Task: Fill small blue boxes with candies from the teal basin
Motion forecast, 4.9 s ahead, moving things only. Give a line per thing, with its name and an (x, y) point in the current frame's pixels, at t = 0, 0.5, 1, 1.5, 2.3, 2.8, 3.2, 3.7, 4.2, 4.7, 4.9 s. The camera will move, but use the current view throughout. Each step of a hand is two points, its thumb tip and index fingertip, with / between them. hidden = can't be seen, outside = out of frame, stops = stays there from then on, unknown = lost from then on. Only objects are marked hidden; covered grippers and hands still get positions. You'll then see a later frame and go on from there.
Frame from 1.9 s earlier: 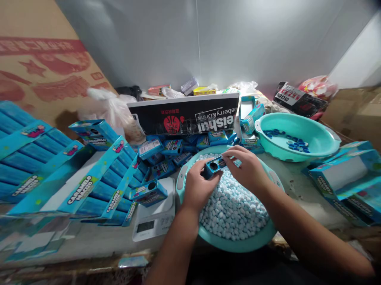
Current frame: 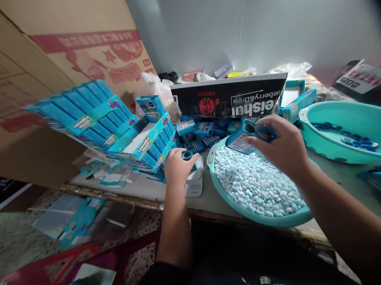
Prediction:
small blue candy box: (249, 136) (186, 155) stops
small blue candy box: (188, 159) (160, 214) (203, 152) (243, 135) (242, 137) (242, 137) (241, 138) (241, 139) (243, 138) (245, 137) (246, 137)
handful of blue and white candies: hidden hidden hidden (256, 163) (268, 127) (263, 122) (260, 127) (263, 126) (266, 124) (264, 112) (262, 116)
left hand: (196, 154)/(187, 151) (169, 218)/(155, 202) (215, 154)/(205, 140) (251, 141)/(245, 129) (246, 144)/(242, 137) (248, 145)/(243, 139) (248, 148)/(242, 140) (245, 148)/(243, 141) (247, 147)/(243, 139) stops
right hand: (243, 136)/(255, 130) (184, 160)/(185, 151) (243, 165)/(235, 144) (254, 171)/(253, 164) (256, 136)/(258, 132) (251, 131)/(252, 126) (248, 136)/(250, 131) unknown

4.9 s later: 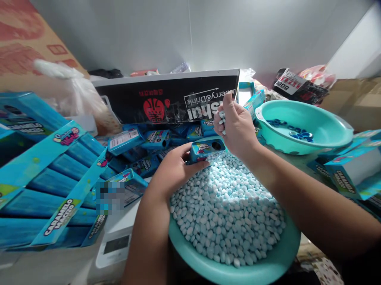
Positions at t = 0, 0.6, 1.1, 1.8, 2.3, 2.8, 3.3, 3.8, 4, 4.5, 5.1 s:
handful of blue and white candies: (222, 120) (224, 121) (222, 122) (222, 127) (223, 129) (222, 131) (222, 136) (222, 143) hidden hidden hidden
right hand: (226, 89)/(217, 112) (229, 88)/(212, 108) (230, 85)/(214, 109) (225, 87)/(221, 117) (226, 88)/(222, 119) (227, 88)/(221, 120) (224, 88)/(219, 120) (226, 88)/(219, 121) (226, 88)/(219, 120) (228, 85)/(214, 118) (211, 131)/(206, 140)

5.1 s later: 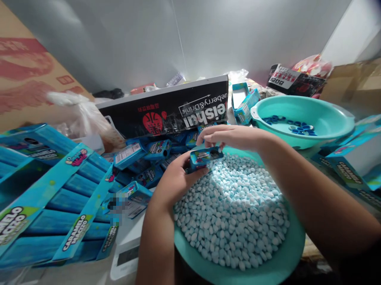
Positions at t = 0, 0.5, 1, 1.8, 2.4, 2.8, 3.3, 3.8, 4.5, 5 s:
small blue candy box: (129, 200) (129, 200) (129, 200) outside (130, 185) (198, 151) (175, 166) (200, 146) (181, 155) (189, 150)
small blue candy box: (206, 156) (208, 160) (214, 156) (144, 167) (130, 209) stops
left hand: (211, 168)/(206, 155) (211, 173)/(208, 156) (208, 173)/(205, 158) outside (54, 207)/(58, 174) (164, 140)/(183, 134) (172, 146)/(183, 143) (183, 148)/(198, 149) (192, 167)/(172, 142) (196, 164)/(177, 141)
right hand: (204, 139)/(200, 147) (212, 160)/(201, 155) (215, 167)/(203, 149) (132, 183)/(121, 155) (127, 162)/(117, 165) (194, 146)/(198, 134) (162, 177)/(158, 163) (178, 148)/(186, 127) unknown

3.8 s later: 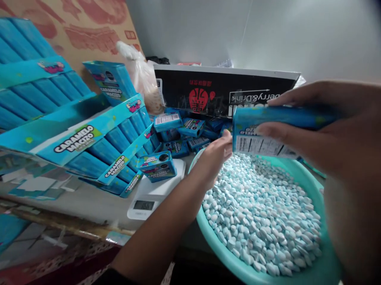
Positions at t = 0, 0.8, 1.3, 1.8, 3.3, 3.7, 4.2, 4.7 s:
small blue candy box: (280, 131) (246, 134) (245, 134) (241, 134) (275, 132) (287, 121) (293, 124) (289, 120)
left hand: (237, 131)/(246, 138) (257, 150)/(248, 117) (255, 150)/(246, 119) (250, 144)/(238, 118) (248, 114)/(257, 121) (247, 126)/(255, 114) unknown

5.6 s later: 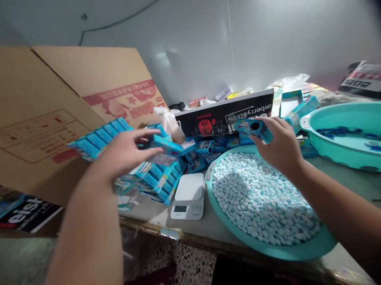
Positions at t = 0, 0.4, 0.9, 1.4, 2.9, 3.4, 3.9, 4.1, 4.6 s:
small blue candy box: (254, 131) (255, 133) (253, 135) (248, 137) (175, 176) (175, 176) (175, 176) (185, 170) (167, 162)
small blue candy box: (164, 150) (141, 134) (146, 135) (151, 135) stops
left hand: (166, 151)/(163, 136) (145, 124)/(139, 116) unknown
right hand: (254, 136)/(253, 121) (253, 138)/(248, 124) (250, 140)/(246, 129) (247, 144)/(240, 133) unknown

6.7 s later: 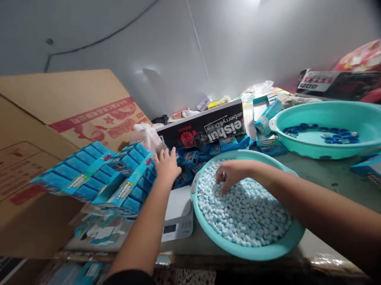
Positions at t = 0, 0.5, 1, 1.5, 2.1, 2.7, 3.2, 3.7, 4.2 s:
small blue candy box: hidden (178, 150) (217, 167) (210, 157) (211, 164) (218, 164) (216, 161) (215, 162) (219, 165)
handful of blue and white candies: hidden hidden hidden hidden hidden hidden (238, 178) (237, 173) (242, 143)
left hand: (178, 165)/(175, 150) (181, 156)/(175, 148) (222, 172)/(214, 156) (212, 167)/(190, 149) (220, 171)/(213, 161) (225, 172)/(220, 162) (224, 169)/(220, 161) (222, 169)/(218, 160) (224, 172)/(222, 165)
right hand: (224, 198)/(218, 185) (207, 211)/(203, 191) (238, 177)/(237, 173) (215, 166)/(207, 147) (237, 182)/(235, 171) (231, 172)/(238, 184) (227, 173)/(230, 180) (230, 163)/(226, 179) (238, 130)/(236, 134)

